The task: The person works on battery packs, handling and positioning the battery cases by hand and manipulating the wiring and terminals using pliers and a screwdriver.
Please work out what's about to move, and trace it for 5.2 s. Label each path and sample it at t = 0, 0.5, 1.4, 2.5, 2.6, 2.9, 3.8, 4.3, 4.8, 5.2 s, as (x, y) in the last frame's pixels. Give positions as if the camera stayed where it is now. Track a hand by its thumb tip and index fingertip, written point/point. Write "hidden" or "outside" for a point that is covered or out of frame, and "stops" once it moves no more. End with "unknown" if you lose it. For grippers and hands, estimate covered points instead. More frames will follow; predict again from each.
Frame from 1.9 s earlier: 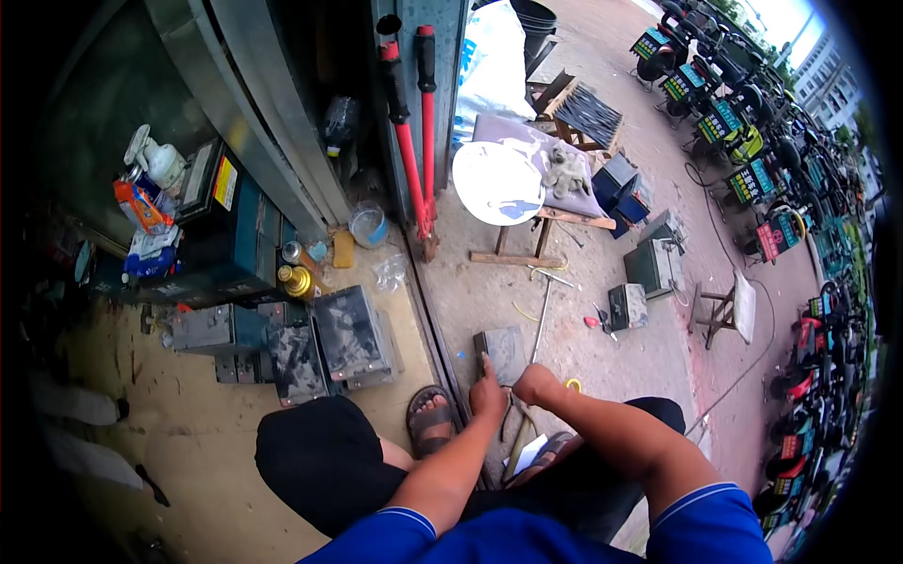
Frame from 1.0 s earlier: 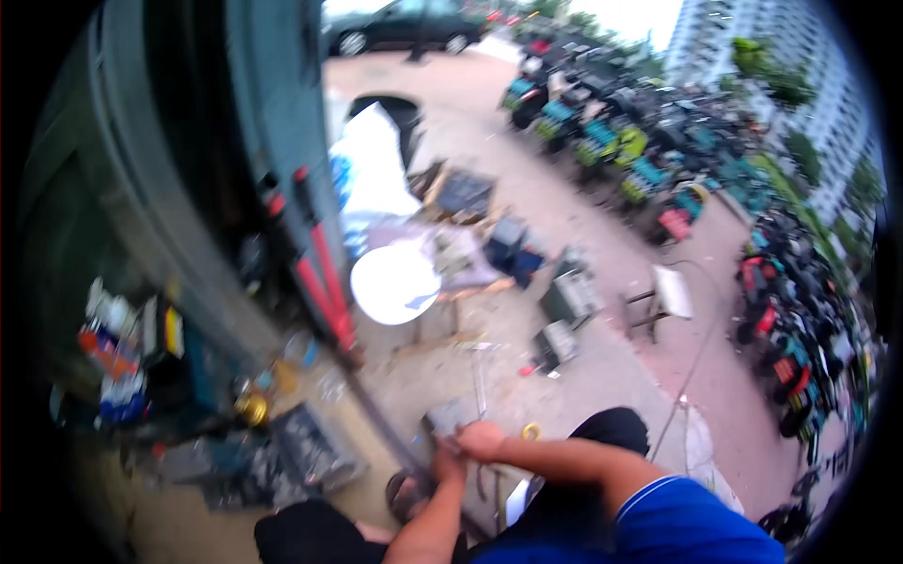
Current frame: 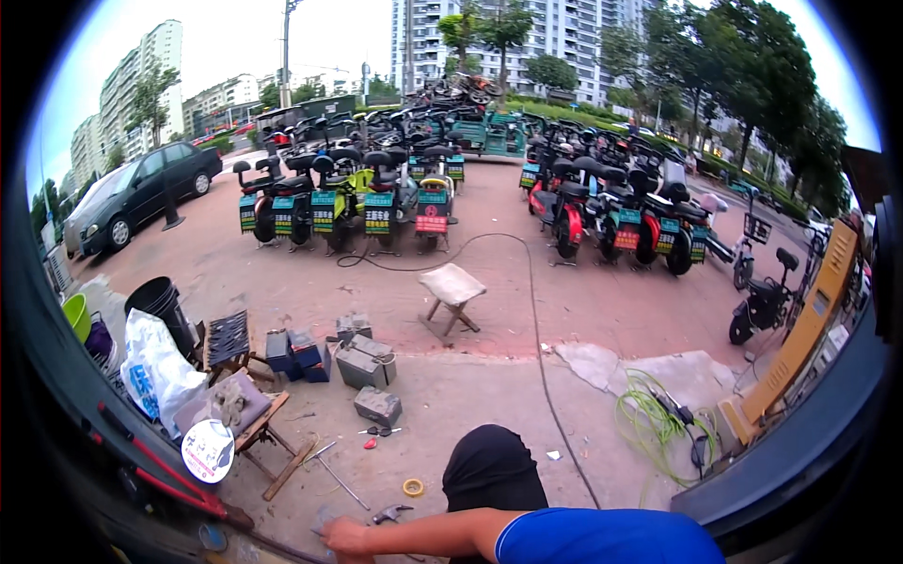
dusty teal-sided battery: (326, 520) (326, 520) (333, 528) (338, 527) (336, 529) (331, 524) (338, 535) (217, 524) outside hidden
red-handled screwdriver: hidden hidden hidden hidden hidden (326, 510) (358, 409) (323, 423) (314, 435) (352, 356)
left hand: (341, 532)/(339, 526) (343, 524)/(342, 522) (353, 534)/(354, 536) (356, 538)/(357, 537) (356, 540)/(356, 538) (349, 524)/(346, 521) (348, 521)/(306, 537) (224, 513)/(177, 506) unknown
right hand: (332, 545)/(331, 541) (323, 544)/(321, 540) (343, 541)/(336, 538) (347, 540)/(344, 540) (347, 541)/(343, 541) (328, 501)/(325, 500) (380, 400)/(369, 392) (340, 405)/(333, 402) (327, 416)/(319, 412) (350, 352)/(354, 361)

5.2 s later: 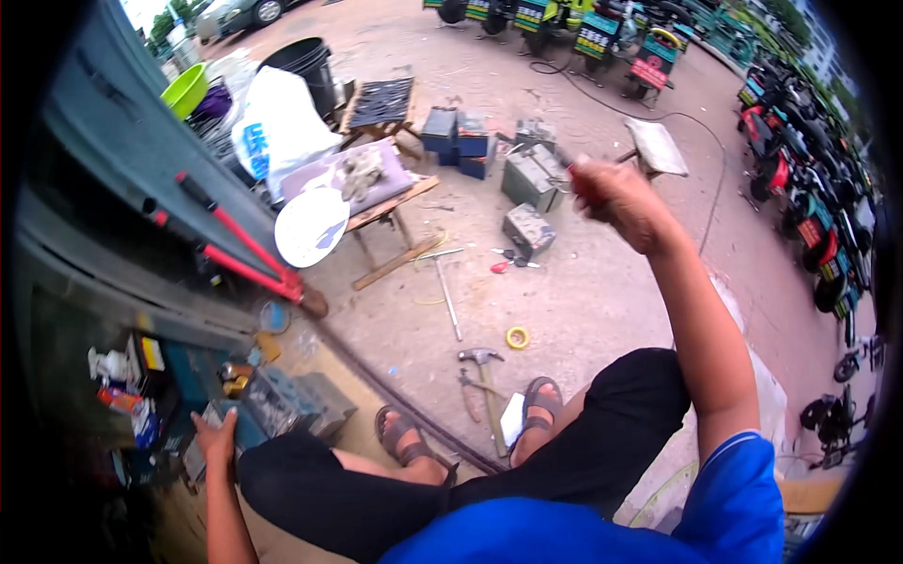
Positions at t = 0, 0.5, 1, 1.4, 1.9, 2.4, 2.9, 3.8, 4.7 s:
dusty teal-sided battery: (223, 437) (227, 444) (235, 451) (233, 443) (231, 429) (238, 437) stops
dusty grey battery: (528, 230) (528, 226) (524, 229) (442, 304) (429, 343) (429, 343) (442, 339) stops
red-handled screwdriver: (576, 175) hidden hidden hidden (474, 335) (477, 354) (462, 370) (446, 369) hidden
left hand: (234, 413)/(190, 410) (225, 428)/(189, 419) (230, 435)/(198, 433) (230, 426)/(196, 421) (222, 399)/(188, 395) (404, 322)/(374, 302) (433, 354)/(423, 340) (444, 372)/(413, 344) (438, 359)/(425, 339)
right hand: (579, 170)/(573, 182) (534, 245)/(554, 230) (531, 250)/(552, 246) (461, 328)/(485, 333) (474, 348)/(484, 348) (484, 354)/(490, 353) (471, 377)/(481, 375) (455, 377)/(456, 372) (470, 357)/(474, 358)

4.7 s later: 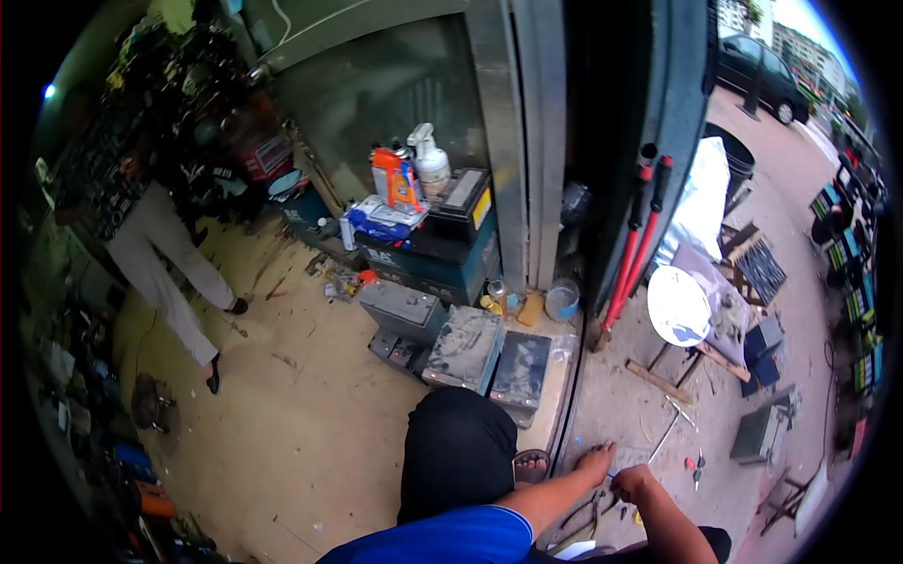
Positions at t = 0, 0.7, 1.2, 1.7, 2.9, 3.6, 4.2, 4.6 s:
left hand: (601, 463)/(613, 443) (606, 463)/(617, 445) (595, 476)/(609, 447) (600, 477)/(614, 443) (602, 466)/(597, 463) (602, 442)/(608, 443) (617, 452)/(614, 450) (607, 457)/(601, 457)
right hand: (614, 487)/(615, 491) (618, 486)/(618, 488) (602, 489)/(608, 495) (613, 487)/(612, 490) (608, 464)/(611, 469) (603, 447)/(606, 444) (599, 447)/(599, 448) (602, 468)/(607, 463)

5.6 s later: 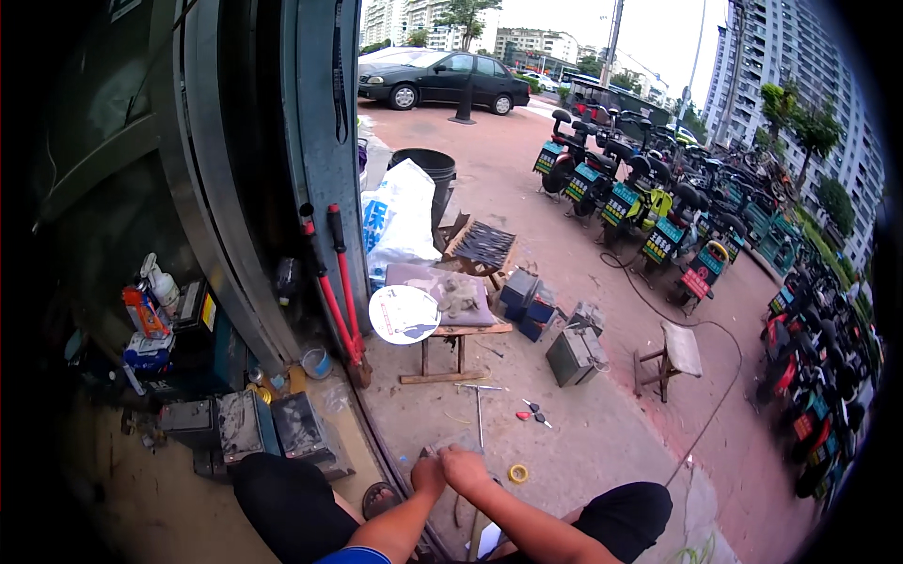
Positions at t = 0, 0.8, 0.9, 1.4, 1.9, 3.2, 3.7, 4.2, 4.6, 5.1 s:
left hand: (442, 463)/(439, 466) (441, 459)/(437, 460) (439, 463)/(433, 461) (440, 470)/(436, 466) (442, 470)/(437, 467) (436, 456)/(425, 448) (437, 456)/(425, 446) (443, 458)/(426, 448) (448, 467)/(422, 449) (453, 468)/(429, 452)

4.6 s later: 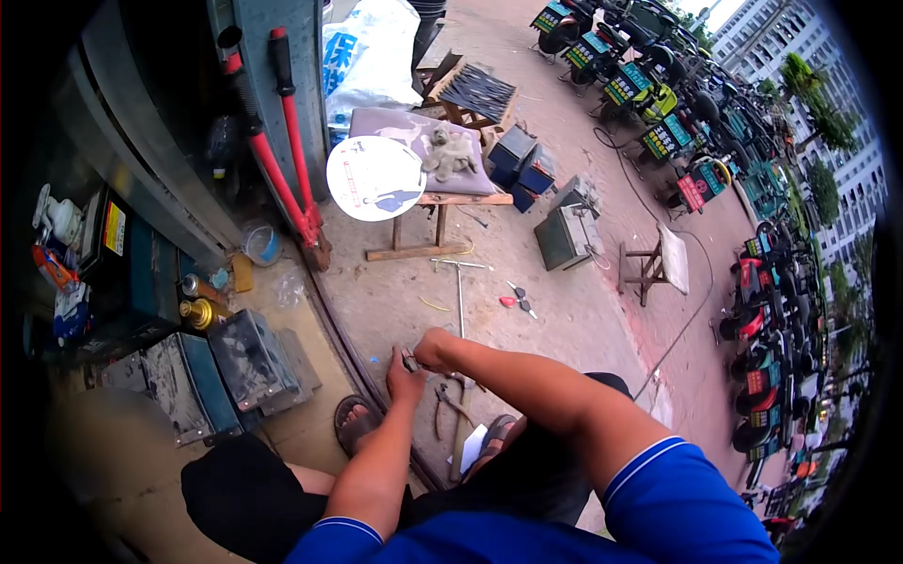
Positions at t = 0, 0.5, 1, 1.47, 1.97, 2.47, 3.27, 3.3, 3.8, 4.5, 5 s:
dusty grey battery: (420, 358) (435, 346) (428, 354) (442, 345) (439, 343) (435, 348) (425, 362) (425, 360) (443, 351) (433, 362) (431, 345)
red-handled screwdriver: (416, 359) (420, 357) (417, 356) hidden hidden hidden (427, 343) (428, 337) (512, 336) (516, 305) (570, 319)
keys with red fob: (518, 299) (518, 299) (518, 299) (518, 299) (518, 299) (518, 299) (518, 299) (518, 299) (518, 299) (511, 309) (561, 329)
left hand: (429, 367)/(399, 343) (435, 369)/(406, 347) (433, 366)/(409, 345) (417, 354)/(414, 348) (403, 348)/(400, 346) (400, 352)/(393, 349) (410, 346)/(403, 348) (410, 342)/(402, 344) (444, 379)/(424, 330) (439, 382)/(423, 340) (440, 358)/(412, 327)
right hand: (427, 367)/(433, 367) (422, 359)/(434, 361) (428, 361)/(421, 351) (412, 362)/(407, 348) (402, 344)/(401, 338) (389, 348)/(390, 340) (437, 334)/(438, 329) (445, 325)/(446, 320) (519, 339)/(513, 337) (517, 319)/(523, 320) (571, 335)/(581, 342)

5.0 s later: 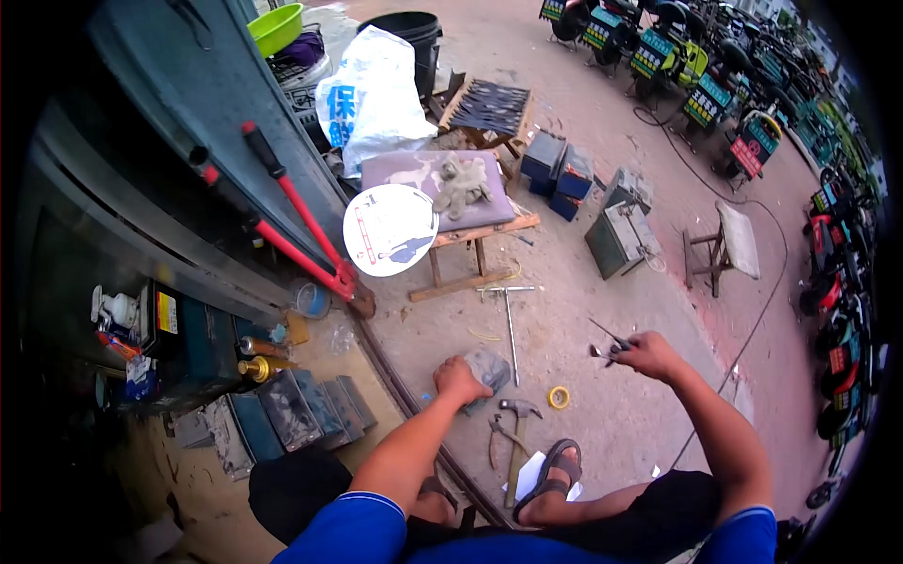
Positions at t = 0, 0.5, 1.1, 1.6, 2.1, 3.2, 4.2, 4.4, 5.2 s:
dusty grey battery: (481, 376) (427, 329) (436, 325) stops
red-handled screwdriver: (615, 338) (629, 359) (598, 322) (592, 340) (622, 354) (512, 429) hidden hidden hidden
keys with red fob: (604, 352) (612, 384) (597, 356) (598, 362) (373, 305) (430, 168) stops
claw hammer: (518, 441) (518, 441) (518, 441) (518, 441) (518, 441) (527, 439) (559, 393) (560, 392) (549, 366)
metal pliers: (499, 437) (499, 437) (499, 437) (499, 437) (499, 437) (507, 440) (553, 392) (551, 392) (572, 332)
yellow tape roll: (559, 398) (559, 398) (559, 398) (559, 398) (559, 398) (559, 398) (558, 395) (550, 392) (551, 342)
left hand: (486, 391)/(458, 362) (468, 338)/(456, 316) (454, 365)/(456, 346) (181, 422)/(177, 415) (385, 291)/(382, 283) (477, 376)/(467, 361) (330, 485)/(330, 454) (239, 485)/(230, 464) (446, 501)/(445, 499)
right hand: (616, 357)/(630, 361) (628, 382)/(641, 387) (578, 335)/(577, 336) (584, 356)/(585, 359) (603, 378)/(603, 381) (518, 436)/(524, 437) (541, 403)/(549, 407) (543, 399)/(551, 407) (552, 346)/(561, 355)

